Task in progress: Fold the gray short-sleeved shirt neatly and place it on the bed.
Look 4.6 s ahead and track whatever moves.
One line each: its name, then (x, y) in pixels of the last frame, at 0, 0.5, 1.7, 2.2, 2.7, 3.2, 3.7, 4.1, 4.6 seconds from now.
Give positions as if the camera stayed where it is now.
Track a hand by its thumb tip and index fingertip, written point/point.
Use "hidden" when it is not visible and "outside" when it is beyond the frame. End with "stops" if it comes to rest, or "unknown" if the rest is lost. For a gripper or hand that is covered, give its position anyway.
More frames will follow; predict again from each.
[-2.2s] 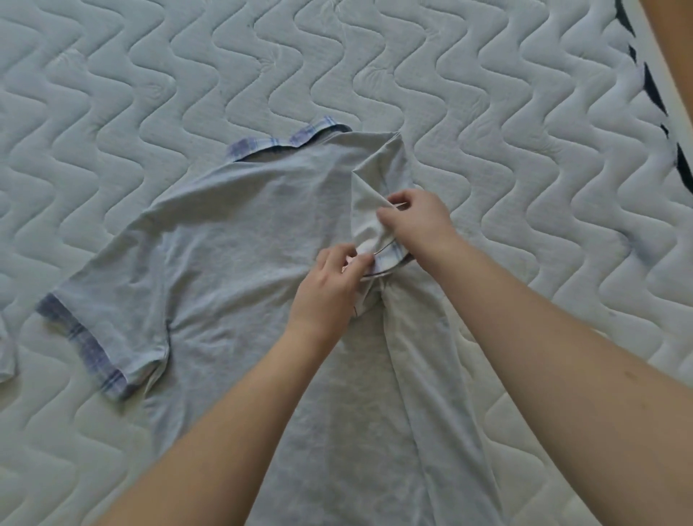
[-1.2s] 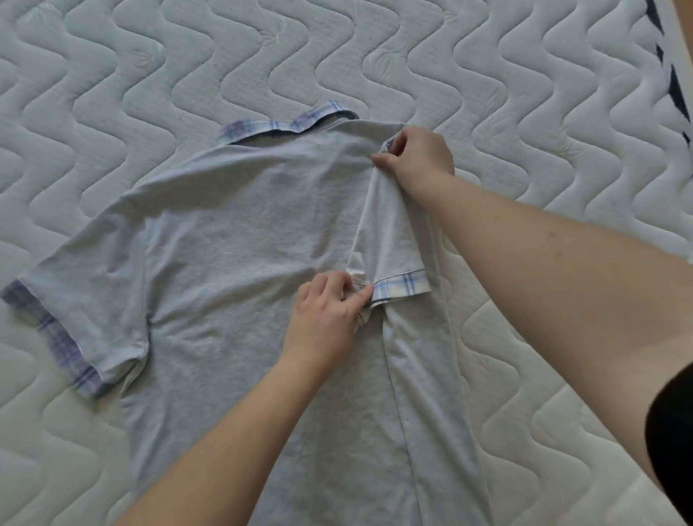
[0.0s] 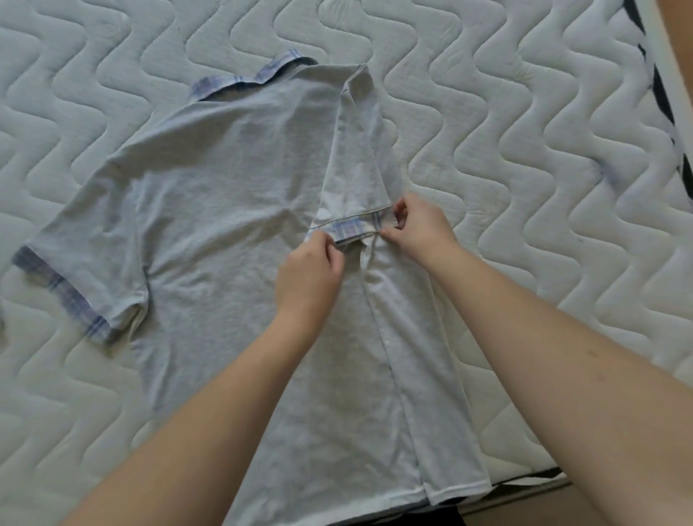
gray polo shirt with plaid collar: (271, 266) (271, 267) (272, 284) (282, 288) (282, 288) (290, 273) (283, 273) (327, 272) (319, 278)
left hand: (330, 246)/(329, 250) (393, 319)/(378, 317) (422, 479)/(414, 488) (300, 386)/(301, 403) (97, 314)/(87, 304) (63, 263)/(67, 263) (30, 189)/(36, 176) (143, 200)/(151, 191) (178, 167)/(178, 157)
right hand: (381, 230)/(395, 219) (428, 344)/(445, 349) (464, 475)/(493, 497) (371, 373)/(373, 378) (201, 267)/(205, 257) (142, 173)/(150, 154) (167, 123)/(155, 145) (191, 125)/(213, 172) (228, 203)/(225, 201)

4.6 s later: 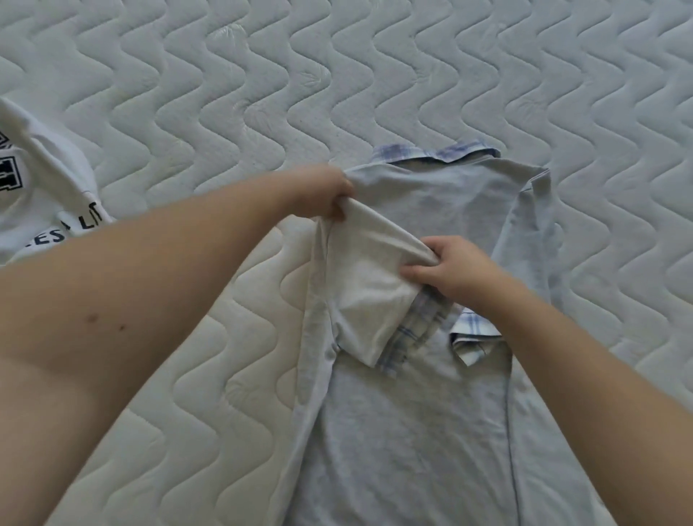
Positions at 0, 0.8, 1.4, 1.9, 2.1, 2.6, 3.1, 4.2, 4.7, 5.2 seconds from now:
gray polo shirt with plaid collar: (428, 352) (437, 347) (436, 348) (435, 349) (434, 350) (446, 348) (448, 361) (449, 374) (448, 383) (450, 375)
left hand: (341, 216)/(340, 205) (347, 186)/(339, 178) (356, 177)/(357, 176) (350, 188)/(343, 176) (347, 196)/(336, 173) (314, 391)/(310, 408) outside outside outside (321, 418)/(309, 400)
right hand: (402, 271)/(402, 269) (438, 267)/(447, 256) (448, 271)/(454, 273) (447, 288)/(461, 286) (448, 289)/(467, 272) (359, 379)/(365, 383) (318, 465)/(321, 452) outside outside (365, 399)/(379, 380)

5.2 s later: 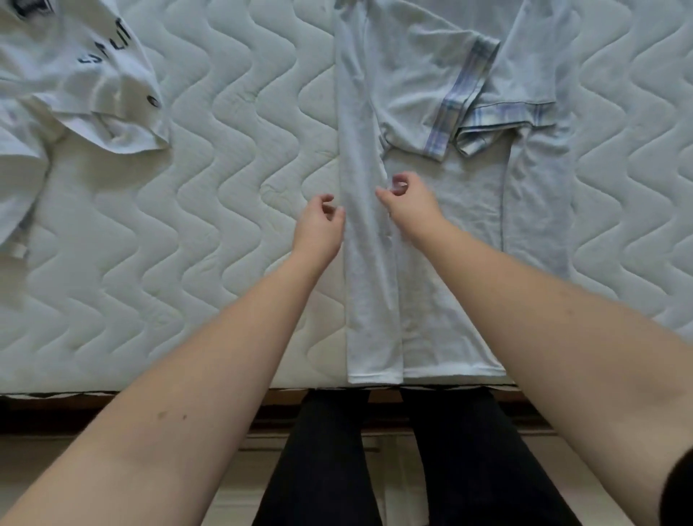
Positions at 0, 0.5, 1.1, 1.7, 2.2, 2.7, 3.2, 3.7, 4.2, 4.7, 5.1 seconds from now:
gray polo shirt with plaid collar: (453, 165) (453, 163) (453, 168) (455, 172) (456, 173) (454, 174) (454, 164) (455, 156) (451, 145) (452, 148) (453, 142)
left hand: (341, 209)/(330, 201) (356, 208)/(346, 210) (354, 267)/(349, 274) (367, 331)/(359, 331) (358, 358)/(350, 362) (365, 373)/(353, 380) (356, 252)/(353, 226) (384, 166)/(365, 117) (387, 173)/(374, 110) (387, 131)/(381, 103) (366, 69)/(377, 79)
right hand: (377, 190)/(390, 184) (382, 208)/(395, 214) (380, 304)/(387, 302) (396, 355)/(409, 355) (410, 369)/(416, 370) (409, 369)/(415, 381) (397, 231)/(404, 224) (430, 130)/(432, 138) (426, 108)/(440, 95) (460, 66)/(461, 41) (416, 115)/(398, 96)

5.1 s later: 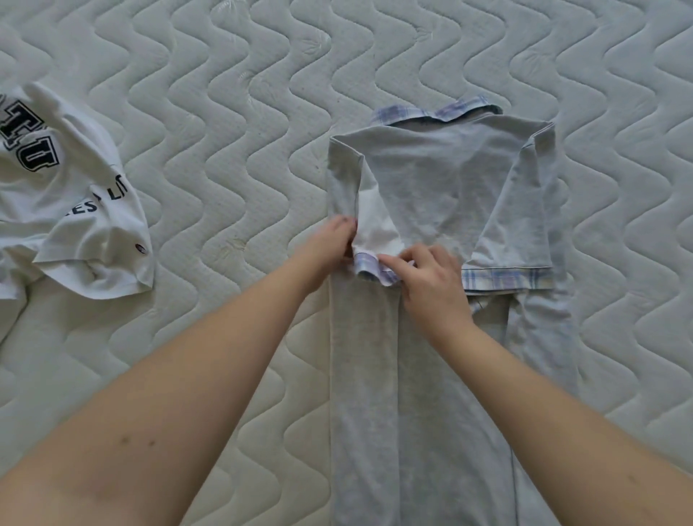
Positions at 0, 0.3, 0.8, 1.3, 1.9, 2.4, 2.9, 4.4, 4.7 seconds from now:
gray polo shirt with plaid collar: (446, 306) (448, 305) (449, 304) (450, 309) (448, 312) (448, 312) (448, 312) (462, 343) (457, 341)
left hand: (357, 226)/(368, 233) (375, 161)/(364, 173) (380, 210)/(355, 218) (357, 223)/(347, 239) (389, 259)/(380, 220) (464, 320)/(476, 279) (487, 404)/(496, 371) outside outside
right hand: (407, 278)/(388, 259) (412, 290)/(396, 252) (430, 291)/(423, 252) (444, 306)/(432, 275) (404, 317)/(419, 276) (491, 338)/(517, 300) (491, 463)/(486, 421) outside outside

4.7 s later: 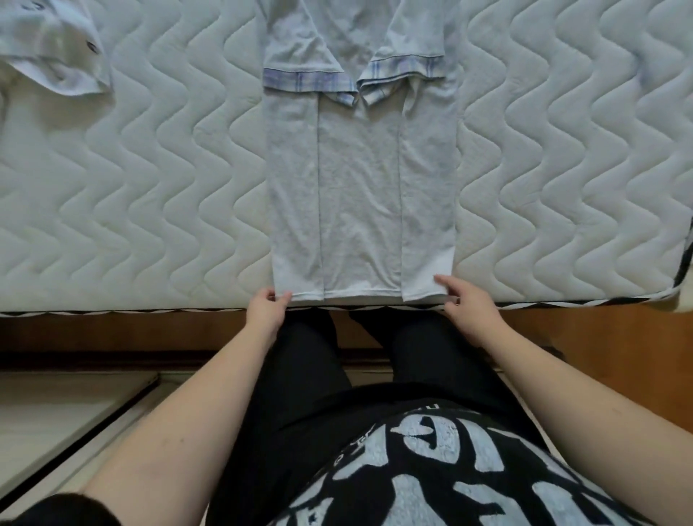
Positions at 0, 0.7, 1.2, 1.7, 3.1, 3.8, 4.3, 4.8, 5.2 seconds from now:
gray polo shirt with plaid collar: (361, 119) (356, 116) (334, 145) (316, 234) (349, 142) (354, 136) (354, 137) (345, 53) outside
left hand: (291, 293)/(282, 295) (262, 299)/(265, 277) (226, 302)/(227, 296) (206, 342)/(231, 332) (268, 58)/(278, 56) (272, 23)/(283, 16) (281, 58)/(274, 46) outside outside
right hand: (447, 304)/(434, 279) (454, 292)/(444, 278) (452, 299)/(451, 287) (455, 362)/(440, 347) (431, 46)/(421, 43) (436, 18)/(426, 14) (423, 58)/(428, 47) outside outside

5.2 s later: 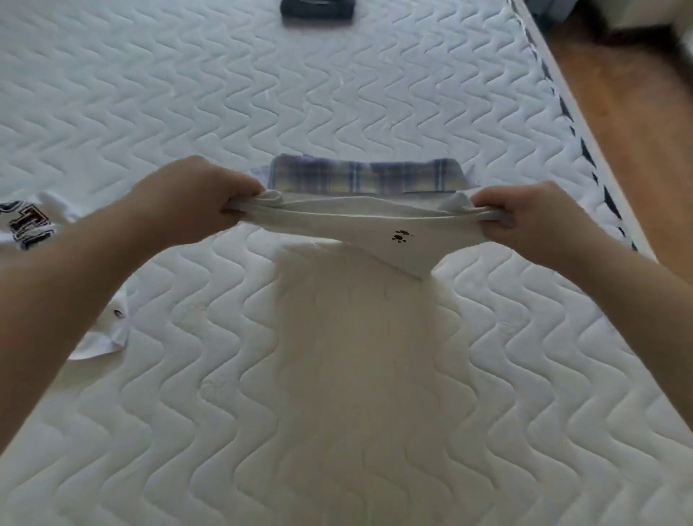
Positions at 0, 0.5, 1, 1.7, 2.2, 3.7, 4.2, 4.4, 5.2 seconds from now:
gray polo shirt with plaid collar: (368, 220) (357, 343) (358, 346) (352, 349) (353, 345) (355, 330) stops
left hand: (236, 211)/(244, 212) (264, 426)/(279, 408) (257, 390)/(255, 381) (289, 265)/(271, 263) (281, 255)/(279, 258) (332, 358)/(346, 340) (349, 377)/(348, 344) (326, 364)/(312, 339) (337, 354)/(330, 363)
right hand: (485, 223)/(471, 211) (436, 439)/(426, 421) (459, 410)/(451, 395) (437, 270)/(433, 289) (431, 274)/(435, 267) (416, 356)/(423, 358) (388, 371)/(392, 368) (374, 365)/(373, 360) (394, 369)/(388, 365)

